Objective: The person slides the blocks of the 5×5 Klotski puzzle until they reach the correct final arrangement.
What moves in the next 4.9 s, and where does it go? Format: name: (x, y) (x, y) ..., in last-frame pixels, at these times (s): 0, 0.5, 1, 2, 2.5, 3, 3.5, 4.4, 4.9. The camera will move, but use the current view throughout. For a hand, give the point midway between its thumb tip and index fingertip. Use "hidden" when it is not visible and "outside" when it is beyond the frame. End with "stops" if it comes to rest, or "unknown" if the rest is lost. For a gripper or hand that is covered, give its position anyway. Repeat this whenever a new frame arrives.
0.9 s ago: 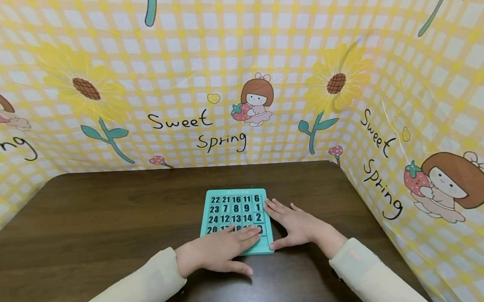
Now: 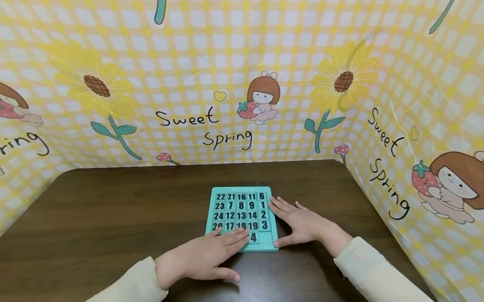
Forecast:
teal tile number 4: (253, 237) (259, 237) (266, 237) stops
teal tile number 5: hidden hidden hidden (242, 238) (252, 238) stops
teal tile number 10: hidden hidden hidden hidden (229, 237) (231, 238) (233, 238) (241, 238) (241, 238)

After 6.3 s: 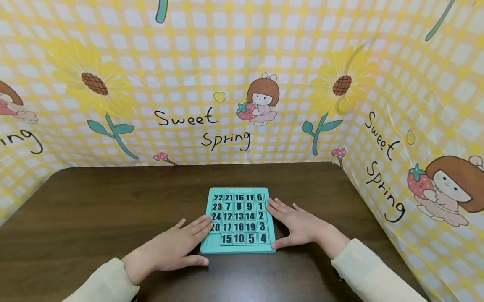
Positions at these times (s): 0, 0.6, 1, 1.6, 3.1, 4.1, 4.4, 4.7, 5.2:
teal tile number 20: (215, 227) (214, 236) stops
teal tile number 24: (216, 216) (216, 216) (216, 216) hidden (215, 228) stops
teal tile number 23: (217, 207) (217, 207) (217, 207) (217, 207) hidden hidden (216, 217) stops
left hand: (205, 240) (204, 251) (203, 250) unknown

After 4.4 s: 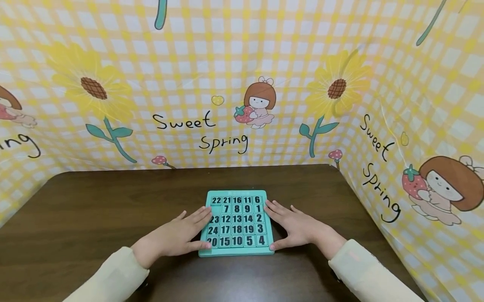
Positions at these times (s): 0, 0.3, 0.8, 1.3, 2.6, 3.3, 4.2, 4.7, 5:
teal tile number 21: (227, 200) (227, 200) (227, 200) (227, 200) hidden (217, 200) stops
teal tile number 16: (237, 200) (237, 200) (237, 200) (237, 200) (237, 200) (237, 200) hidden hidden (227, 200)

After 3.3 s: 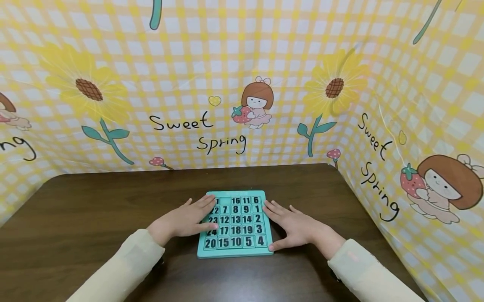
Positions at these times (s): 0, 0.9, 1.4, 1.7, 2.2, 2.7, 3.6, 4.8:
teal tile number 16: (236, 200) hidden hidden (226, 201) stops

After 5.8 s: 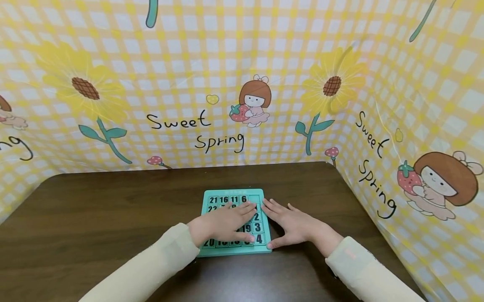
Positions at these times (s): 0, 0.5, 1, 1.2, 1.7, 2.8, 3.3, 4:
teal tile number 2: (256, 217) (256, 217) (256, 217) (256, 217) (256, 217) (255, 207) stops

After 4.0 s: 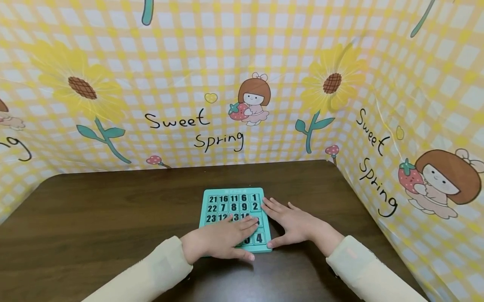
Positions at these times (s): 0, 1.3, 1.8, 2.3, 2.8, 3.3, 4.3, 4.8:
teal tile number 4: (259, 238) (259, 238) (257, 228) stops
teal tile number 5: (247, 240) (247, 240) (247, 240) (247, 240) (249, 239) (252, 238) (259, 238) (259, 238)
left hand: (249, 238) (248, 259) (247, 250) unknown

